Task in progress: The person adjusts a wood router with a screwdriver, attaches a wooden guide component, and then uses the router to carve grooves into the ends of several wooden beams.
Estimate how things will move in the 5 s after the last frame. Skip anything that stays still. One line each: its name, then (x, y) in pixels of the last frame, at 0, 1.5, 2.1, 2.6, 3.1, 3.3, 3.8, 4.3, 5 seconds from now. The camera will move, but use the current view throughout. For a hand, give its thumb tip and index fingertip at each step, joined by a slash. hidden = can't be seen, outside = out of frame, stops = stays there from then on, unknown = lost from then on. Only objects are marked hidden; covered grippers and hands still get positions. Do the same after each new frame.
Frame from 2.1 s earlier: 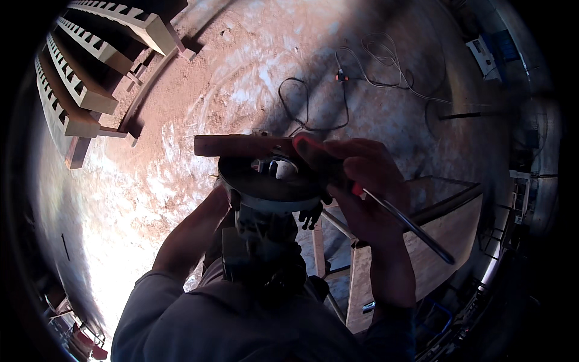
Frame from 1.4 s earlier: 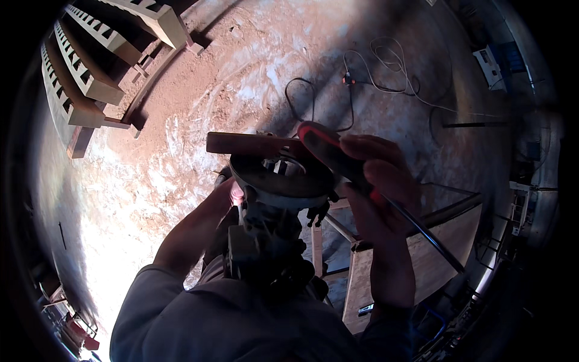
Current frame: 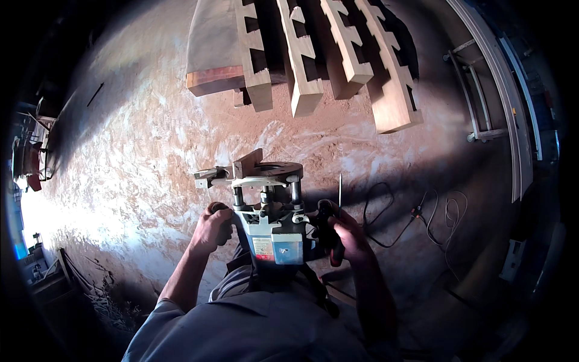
blue and gray plunge router with edge guide: (270, 217) (273, 175) stops
red and black handled screwdriver: (338, 226) (340, 174) stops
left hand: (227, 213)/(229, 214) (228, 169)/(227, 173) stops
right hand: (329, 220)/(320, 205) (331, 164)/(325, 150) stops

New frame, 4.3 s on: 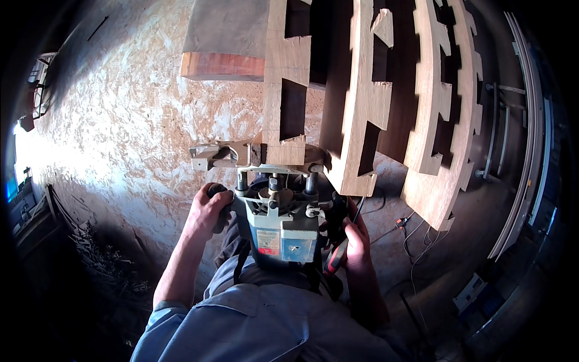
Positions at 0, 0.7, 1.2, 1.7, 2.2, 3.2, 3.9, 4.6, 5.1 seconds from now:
blue and gray plunge router with edge guide: (276, 214) (277, 214) (277, 213) (264, 230) (253, 249) (260, 272) (225, 273) (217, 275) (219, 275)
red and black handled screwdriver: (346, 236) (346, 237) (348, 234) (335, 252) (325, 279) (311, 248) (301, 351) (258, 332) (225, 352)
left hand: (227, 193)/(228, 193) (229, 194)/(227, 195) (227, 194)/(227, 195) (217, 210)/(218, 208) (201, 233)/(204, 223) (224, 325)/(233, 308) (218, 281)/(218, 269) (223, 285)/(223, 268) (228, 285)/(228, 267)
right hand: (346, 219)/(343, 195) (346, 218)/(343, 195) (344, 218)/(340, 197) (333, 240)/(333, 214) (319, 272)/(329, 245) (300, 249)/(299, 240) (303, 347)/(302, 350) (244, 321)/(243, 322) (208, 340)/(207, 343)

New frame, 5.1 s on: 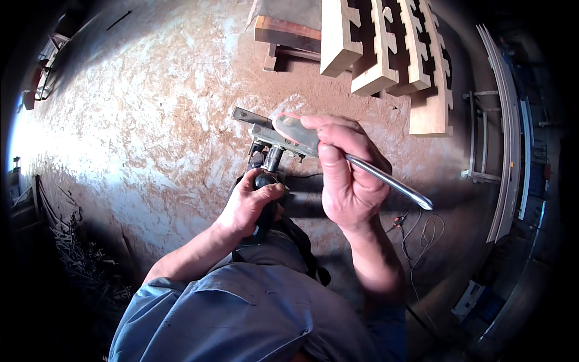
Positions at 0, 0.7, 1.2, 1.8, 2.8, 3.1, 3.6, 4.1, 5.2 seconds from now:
blue and gray plunge router with edge guide: (268, 181) (267, 182) (268, 181) (267, 178) (259, 192) (286, 163) (297, 145) (315, 132) (318, 140)
red and black handled screwdriver: (339, 152) (298, 140) (353, 164) (354, 140) (349, 171) (348, 174) (353, 176) (372, 156) (375, 163)
left hand: (281, 186)/(276, 176) (282, 188)/(275, 176) (278, 185)/(273, 175) (278, 184)/(275, 175) (229, 201)/(240, 192) (241, 144)/(242, 148) (258, 123)/(254, 119) (276, 113)/(273, 114) (275, 118)/(269, 120)
right hand: (314, 142)/(320, 132) (277, 136)/(280, 124) (341, 157)/(341, 148) (357, 133)/(343, 114) (282, 174)/(268, 175) (348, 186)/(333, 172) (353, 156)/(342, 144) (368, 139)/(357, 131) (370, 143)/(359, 140)

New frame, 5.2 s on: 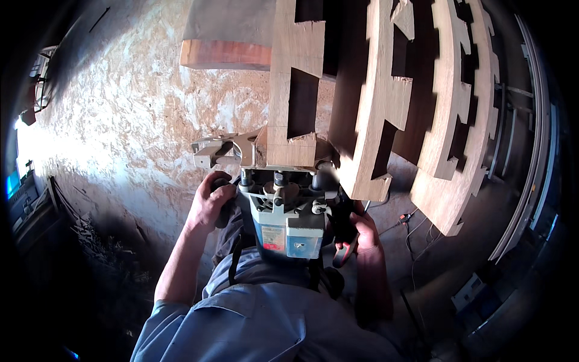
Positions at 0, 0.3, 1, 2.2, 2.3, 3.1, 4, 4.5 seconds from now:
blue and gray plunge router with edge guide: (283, 210) (284, 210) (277, 211) (297, 299) (302, 308) (277, 345) (279, 346) (280, 353)
red and black handled screwdriver: (350, 240) (350, 242) (350, 234) (290, 321) (284, 328) (241, 345) (240, 342) (239, 354)
left hand: (231, 186)/(230, 177) (230, 185)/(230, 176) (227, 192)/(228, 182) (304, 278)/(315, 262) (309, 291)/(322, 277) (310, 350)/(308, 346) (308, 354)/(306, 351) (308, 353)/(303, 348)
right hand: (351, 213)/(341, 200) (351, 214)/(343, 198) (345, 218)/(341, 191) (300, 323)/(312, 310) (300, 329)/(312, 316) (254, 348)/(258, 341) (256, 339)/(257, 339) (252, 354)/(252, 348)

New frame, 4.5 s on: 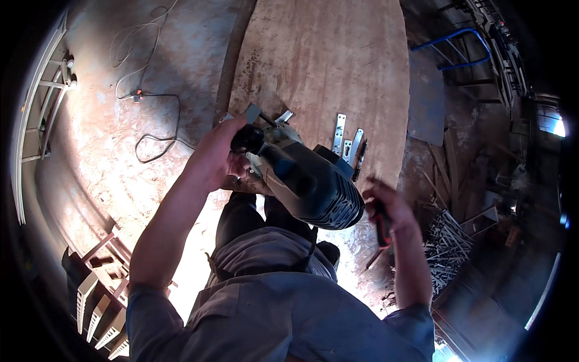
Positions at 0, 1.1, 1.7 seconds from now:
red and black handled screwdriver: (381, 217) (329, 140) (328, 138)
left hand: (241, 116)/(250, 130) (242, 157)/(240, 126) (242, 157)/(240, 125)
right hand: (377, 185)/(369, 179) (339, 155)/(341, 143) (338, 153)/(339, 142)

